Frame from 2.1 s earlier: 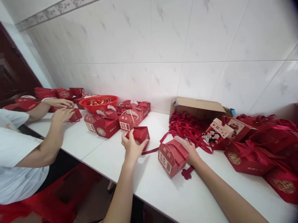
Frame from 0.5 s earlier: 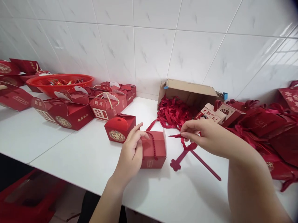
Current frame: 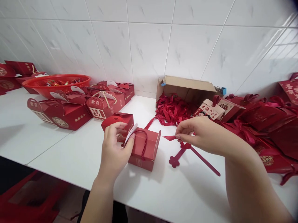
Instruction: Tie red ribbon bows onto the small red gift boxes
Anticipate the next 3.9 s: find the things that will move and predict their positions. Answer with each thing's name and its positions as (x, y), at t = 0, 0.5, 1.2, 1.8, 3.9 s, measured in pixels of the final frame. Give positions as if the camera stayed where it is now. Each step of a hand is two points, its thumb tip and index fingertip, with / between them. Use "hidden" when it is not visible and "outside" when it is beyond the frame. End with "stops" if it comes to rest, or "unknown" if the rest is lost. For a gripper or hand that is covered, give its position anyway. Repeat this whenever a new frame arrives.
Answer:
pink-red gift box with red cord: (143, 149) (141, 150) (147, 151) (150, 150) (180, 149)
red satin ribbon: (176, 139) (176, 140) (178, 142) (182, 142) (176, 146)
left hand: (133, 136)/(127, 127) (128, 152)/(125, 145) (125, 166)/(126, 172) (139, 141)/(138, 130) (135, 90)/(129, 87)
right hand: (180, 136)/(179, 142) (181, 137)/(180, 143) (182, 138)/(181, 145) (184, 135)/(173, 129) (164, 116)/(159, 122)

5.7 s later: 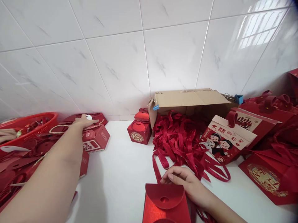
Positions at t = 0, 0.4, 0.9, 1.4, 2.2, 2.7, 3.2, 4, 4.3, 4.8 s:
pink-red double-happiness box: hidden (106, 139) (118, 146) (127, 170) (134, 149) stops
pink-red box with white handle: hidden (108, 119) (123, 122) (110, 134) (118, 130) (121, 128) (120, 132) stops
pink-red box with cream cord: (49, 174) (49, 174) (49, 174) (49, 174) (49, 174) (49, 174) (49, 174) (49, 174) (70, 187) (137, 170)
right hand: (168, 174)/(164, 180) (169, 175)/(164, 181) (169, 177)/(165, 183) (170, 179)/(164, 183) (169, 179)/(164, 184) (170, 179)/(164, 184) (170, 178)/(165, 183) (171, 182)/(165, 183) stops

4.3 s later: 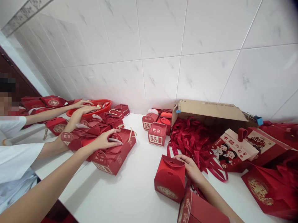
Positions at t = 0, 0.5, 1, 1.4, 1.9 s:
pink-red box with cream cord: (125, 139) (158, 143) stops
pink-red double-happiness box with red cord: (110, 156) (146, 167) stops
left hand: (120, 143)/(121, 133) (158, 152)/(154, 142) (112, 123)/(100, 120) (117, 123)/(105, 121) (118, 123)/(108, 120)

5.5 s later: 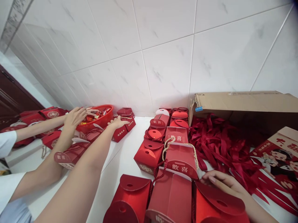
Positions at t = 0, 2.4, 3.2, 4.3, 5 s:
pink-red gift box with white handle: (72, 155) hidden (78, 216) hidden (129, 148)
dark red gift box: hidden hidden (104, 181) hidden (139, 130)
small dark red gift box: (122, 129) (147, 121) stops
right hand: (208, 176)/(202, 180) (212, 181)/(206, 182) (215, 187)/(208, 183) (216, 188)/(209, 184) (211, 177)/(204, 179)

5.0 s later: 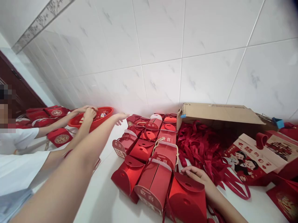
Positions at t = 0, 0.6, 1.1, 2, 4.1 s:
red gold-emblem box with red cord: (133, 120) (120, 137) (96, 167) (130, 140) hidden

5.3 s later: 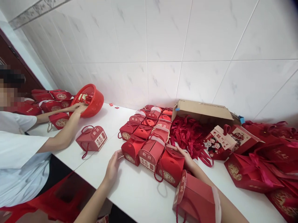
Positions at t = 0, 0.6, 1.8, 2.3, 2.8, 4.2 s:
red gift box with gold emblem: (171, 166) (171, 166) (171, 166) (171, 166) (171, 166) (175, 186)
pink-red box with red cord handles: (92, 139) (92, 139) (90, 139) (118, 143) (120, 139) (119, 143)
left hand: (115, 151)/(122, 149) (129, 156)/(123, 150) (97, 143)/(73, 141) (116, 151)/(108, 143) (109, 136)/(111, 134) (187, 210)/(157, 176)
right hand: (176, 145)/(167, 146) (172, 148)/(164, 145) (181, 142)/(174, 144) (180, 142)/(173, 145) (179, 143)/(171, 146) unknown

